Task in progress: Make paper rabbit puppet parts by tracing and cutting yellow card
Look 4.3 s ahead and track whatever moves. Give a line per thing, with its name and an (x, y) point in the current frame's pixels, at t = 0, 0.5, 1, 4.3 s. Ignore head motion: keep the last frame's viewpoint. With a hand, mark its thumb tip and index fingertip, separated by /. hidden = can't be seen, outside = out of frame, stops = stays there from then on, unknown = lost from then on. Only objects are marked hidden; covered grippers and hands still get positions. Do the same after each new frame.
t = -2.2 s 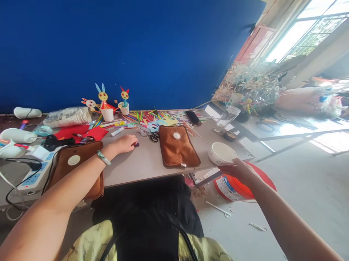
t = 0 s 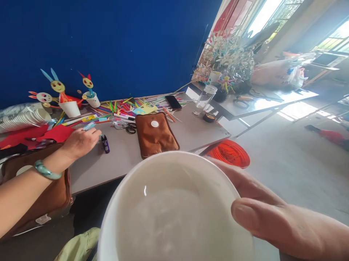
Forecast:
black scissors: (129, 128) (129, 128) (129, 128) (105, 145)
light blue paper with round cutout: (89, 126) (105, 129) stops
left hand: (98, 135)/(97, 138) (101, 137)/(99, 135) (120, 125)/(114, 115) (102, 141)/(108, 140)

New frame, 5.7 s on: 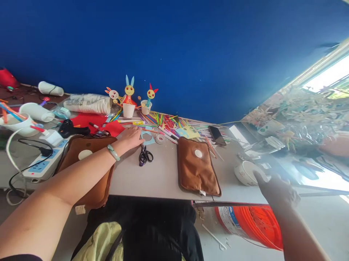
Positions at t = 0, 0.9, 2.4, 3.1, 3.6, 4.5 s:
left hand: (144, 138)/(141, 133) (141, 135)/(142, 137) (146, 138)/(144, 138) (146, 130)/(149, 130) (153, 136)/(155, 128) (150, 132)/(150, 136)

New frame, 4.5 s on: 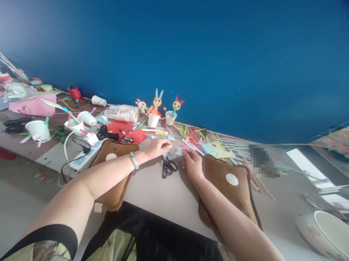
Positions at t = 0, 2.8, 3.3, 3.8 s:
black scissors: (170, 166) hidden (167, 165) (174, 161)
yellow card with round holes: (222, 151) (229, 128) (187, 138) (180, 149)
left hand: (171, 146)/(170, 149) (219, 134)/(215, 136) (188, 141)/(184, 138) (175, 154)/(174, 150)
right hand: (182, 150)/(182, 152) (167, 159)/(170, 155) (168, 161)/(171, 161) (173, 159)/(174, 159)

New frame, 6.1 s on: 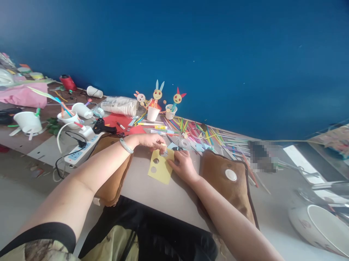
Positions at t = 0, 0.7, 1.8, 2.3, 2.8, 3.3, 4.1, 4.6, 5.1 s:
blue-eared rabbit cup puppet: (154, 107) (154, 107) (154, 107) (154, 107) (154, 107) (154, 107) (154, 107) (158, 112) (158, 116)
left hand: (167, 151)/(163, 149) (160, 128)/(160, 132) (134, 112)/(133, 112) (133, 116)/(133, 117) (133, 112)/(134, 112) (135, 118)/(135, 117) (151, 122)/(156, 110) (153, 119)/(151, 108) (156, 125)/(159, 117)
right hand: (169, 159)/(171, 160) (162, 165)/(160, 167) stops

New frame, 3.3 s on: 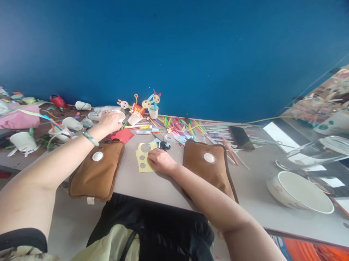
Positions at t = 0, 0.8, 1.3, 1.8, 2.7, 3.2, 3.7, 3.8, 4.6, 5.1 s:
yellow card with round holes: (145, 157) (145, 158) (145, 157) (145, 157) (148, 161) (147, 162) (148, 161) (147, 161) (153, 159) (157, 161)
white paper cup: (118, 117) hidden hidden hidden (105, 126) stops
left hand: (120, 122)/(119, 121) (136, 124)/(139, 113) (138, 121)/(135, 112) (139, 125)/(141, 118) (149, 152)/(146, 154) (147, 153)/(149, 151) (150, 153)/(151, 151) (149, 152)/(150, 151) (150, 160)/(148, 161) (151, 163)/(151, 161)
right hand: (149, 158)/(150, 163) (150, 159)/(150, 163) (150, 159)/(150, 163) (150, 158)/(150, 162) (151, 157)/(150, 161) (151, 160)/(150, 162) (151, 160)/(151, 162) (151, 159)/(151, 162) (172, 142)/(170, 139) (171, 143)/(169, 140)

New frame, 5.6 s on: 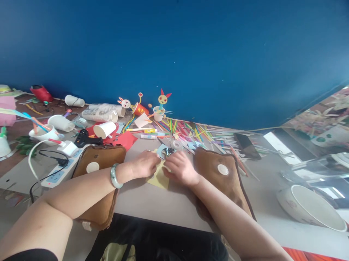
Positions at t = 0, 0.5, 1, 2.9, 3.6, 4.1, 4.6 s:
yellow card with round holes: (160, 173) (151, 169) (153, 167) stops
blue-eared rabbit cup puppet: (143, 120) (143, 120) (143, 118) (140, 109) (142, 114) (143, 117) (141, 114)
left hand: (155, 165)/(156, 167) (148, 130)/(151, 122) (140, 120)/(141, 118) (141, 109)/(137, 111) unknown
right hand: (164, 165)/(165, 167) (155, 177)/(157, 178) (154, 177)/(157, 177) stops

